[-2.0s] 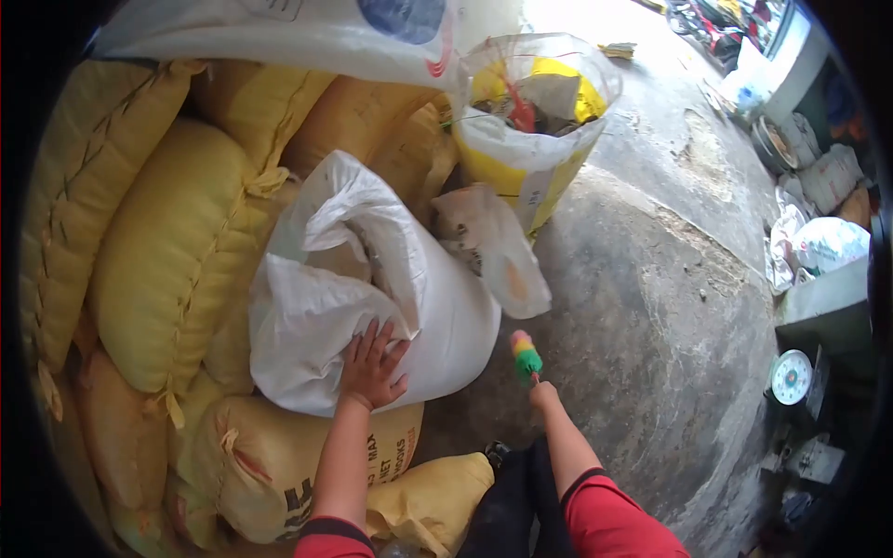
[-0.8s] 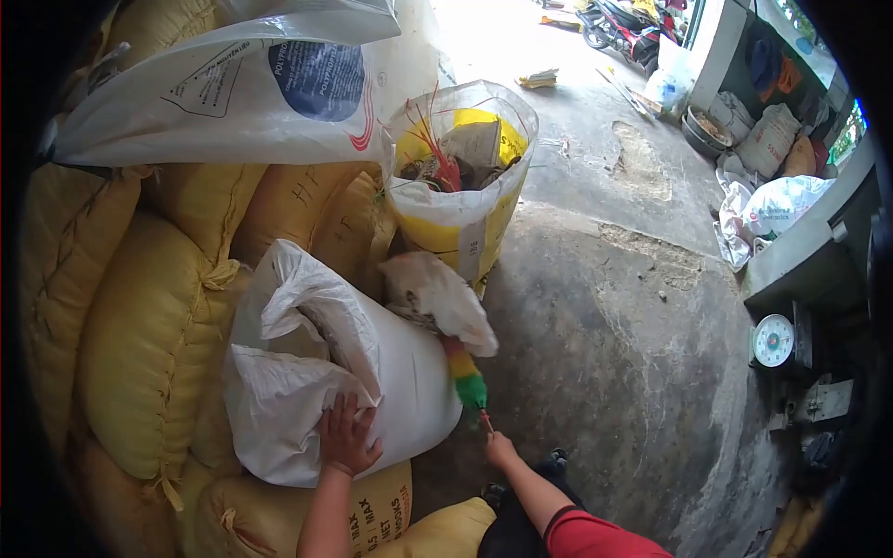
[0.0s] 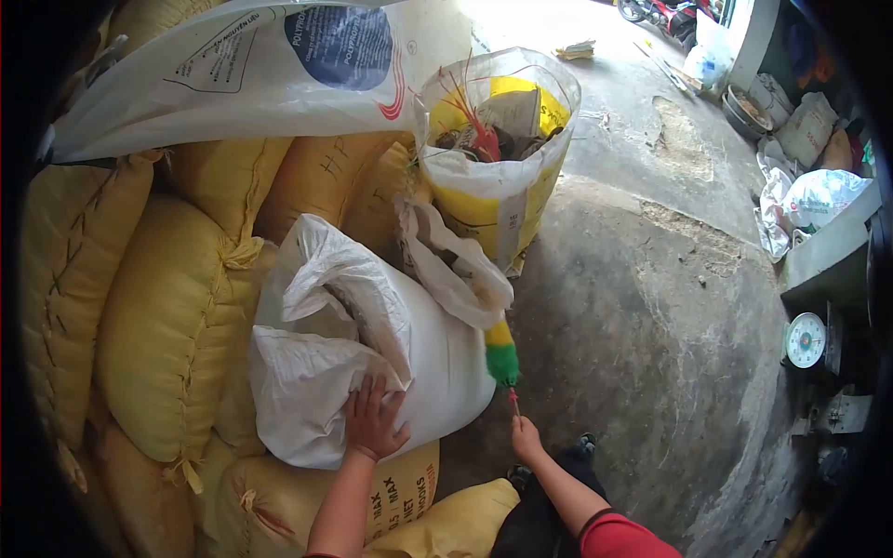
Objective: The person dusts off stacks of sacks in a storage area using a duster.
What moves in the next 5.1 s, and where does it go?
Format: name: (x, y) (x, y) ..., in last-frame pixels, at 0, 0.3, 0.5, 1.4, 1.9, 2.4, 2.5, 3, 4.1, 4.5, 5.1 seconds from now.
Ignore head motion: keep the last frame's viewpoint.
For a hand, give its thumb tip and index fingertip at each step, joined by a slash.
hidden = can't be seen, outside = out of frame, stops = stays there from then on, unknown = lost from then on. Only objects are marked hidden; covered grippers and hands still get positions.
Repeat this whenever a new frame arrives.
pink, yellow and green feather duster: (501, 349) (513, 405) (504, 357) (468, 366) (477, 389) (521, 447) (494, 453) (254, 547) outside (326, 553) (333, 544)
right hand: (516, 418)/(514, 425) (514, 436)/(518, 441) (511, 428)/(509, 436) (507, 452)/(507, 458) (521, 472)/(525, 477) (573, 470)/(582, 478) (568, 483)/(579, 487) outside (333, 541)/(344, 531) (374, 519)/(380, 505) (385, 500)/(386, 486)

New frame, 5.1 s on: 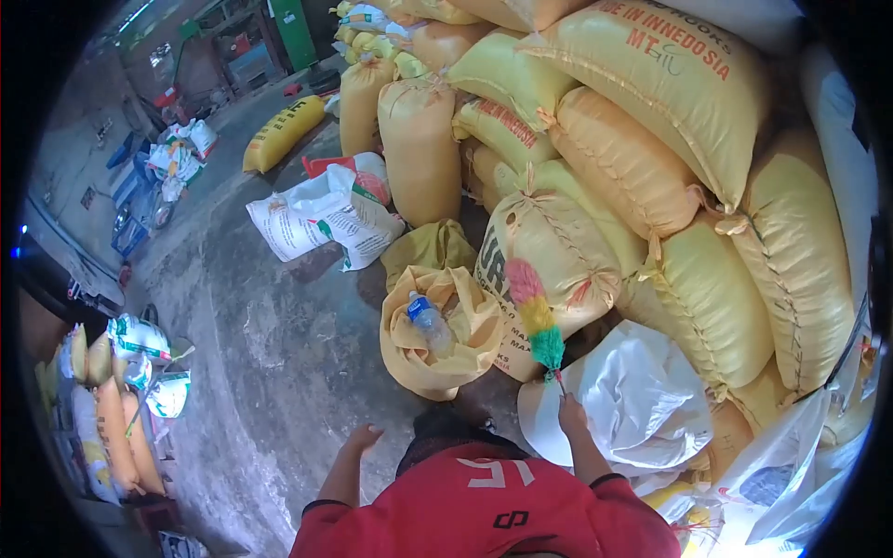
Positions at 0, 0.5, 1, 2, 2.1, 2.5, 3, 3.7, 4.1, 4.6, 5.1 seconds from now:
pink, yellow and green feather duster: (539, 322) (579, 256) (518, 308) (695, 261) (746, 267) (647, 292) (677, 212) (614, 201) (653, 209) (665, 300) (716, 378)
left hand: (384, 432)/(372, 427) (390, 427)/(380, 423) (393, 439)/(382, 435) (398, 422)/(388, 420) (396, 422)/(386, 420) (409, 414)/(399, 408) (399, 423)/(389, 419) (396, 435)/(388, 437) (404, 446)/(394, 447) (417, 408)/(408, 398) (429, 386)/(434, 376)
right hand: (562, 398)/(567, 401) (597, 358)/(597, 366) (546, 377)/(549, 386) (665, 367)/(654, 380) (686, 367)/(671, 377) (620, 382)/(605, 395) (647, 292)/(634, 306) (610, 292)/(605, 302) (633, 307)/(628, 314) (647, 399)/(639, 405) (657, 451)/(645, 452)

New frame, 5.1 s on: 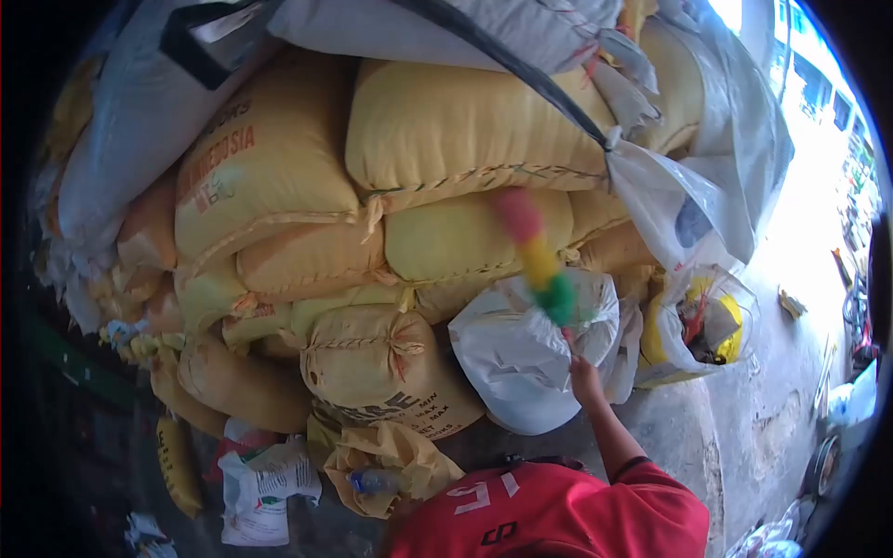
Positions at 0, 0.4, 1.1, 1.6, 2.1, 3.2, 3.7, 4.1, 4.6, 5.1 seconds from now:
pink, yellow and green feather duster: (541, 265) (620, 293) (646, 419) (698, 454) (800, 431) (860, 360) (861, 334) (863, 328) (869, 283) (867, 263)
left hand: (424, 511)/(420, 502) (398, 508)/(394, 499) (437, 459)/(431, 461) (565, 496)/(550, 491) (689, 449)/(678, 436) (792, 370)/(782, 364) (807, 326)/(800, 321) (834, 309)/(829, 306) (843, 266)/(839, 264) (858, 248)/(856, 249)
right hand: (578, 358)/(575, 367) (621, 372)/(616, 381) (627, 501)/(618, 508) (694, 522)/(688, 527) (768, 479)/(760, 480) (850, 393)/(845, 393) (856, 366)/(855, 370) (857, 350)/(856, 353) (866, 301)/(865, 304) (866, 278)/(864, 280)

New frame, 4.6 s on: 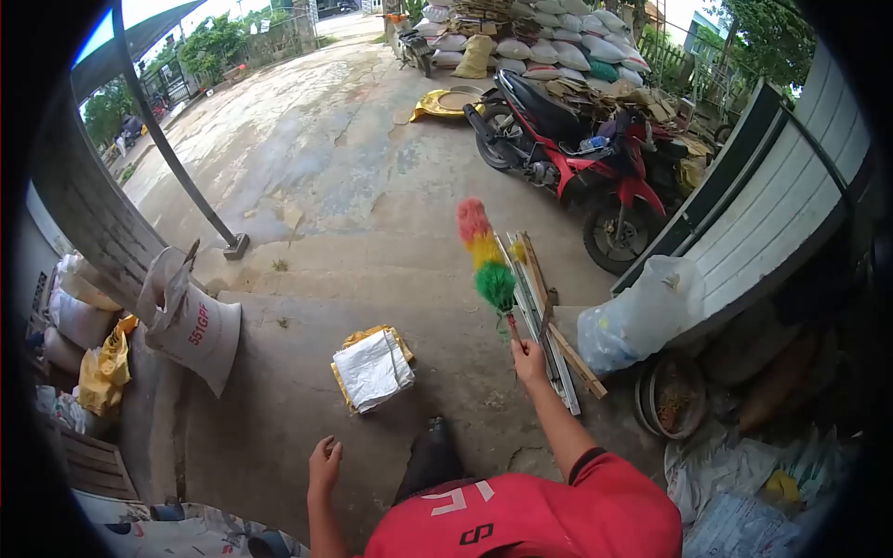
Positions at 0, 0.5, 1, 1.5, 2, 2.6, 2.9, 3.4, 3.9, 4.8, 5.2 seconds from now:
pink, yellow and green feather duster: (487, 259) (452, 147) (442, 103) (446, 73) (465, 54) (498, 51) (516, 59) (535, 52) (547, 52) (572, 40) (584, 40)
left hand: (341, 446)/(333, 439) (386, 188)/(384, 193) (376, 127)/(370, 132) (394, 76)/(391, 79) (416, 60)/(413, 63) (460, 43)/(457, 44) (493, 49)/(491, 51) (506, 45)/(504, 47) (526, 43)/(525, 45) (553, 37)/(551, 39) (569, 40)/(568, 41)
right hand: (515, 342)/(518, 350) (474, 195)/(473, 203) (457, 126)/(458, 132) (447, 86)/(443, 89) (462, 63)/(459, 65) (489, 57)/(485, 59) (508, 63)/(505, 64) (531, 56)/(529, 57) (545, 54)/(543, 56) (572, 44)/(571, 45) (586, 44)/(586, 44)

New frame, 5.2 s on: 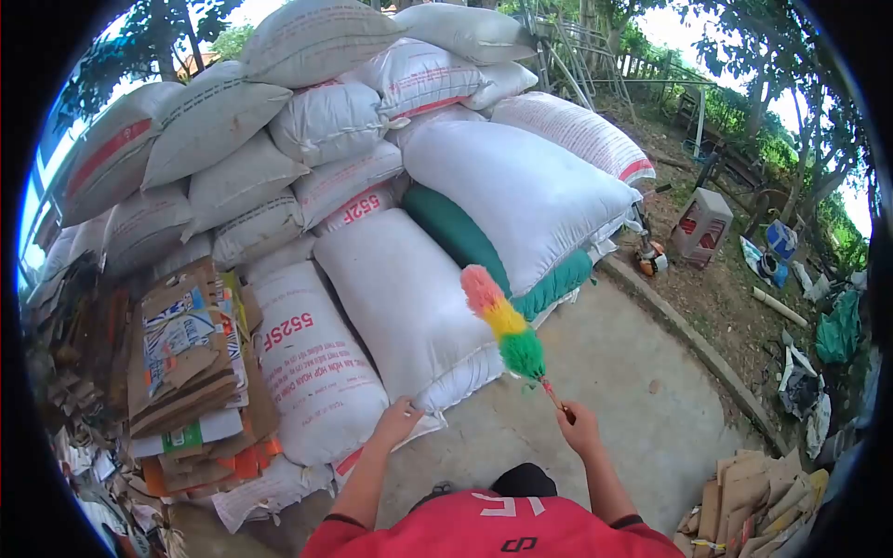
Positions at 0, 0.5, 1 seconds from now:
pink, yellow and green feather duster: (507, 325) (539, 187) (552, 181)
left hand: (422, 413)/(411, 402) (545, 287)/(524, 277) (542, 233)/(506, 209)
right hand: (561, 412)/(564, 406) (598, 219)/(598, 219) (613, 204)/(615, 209)

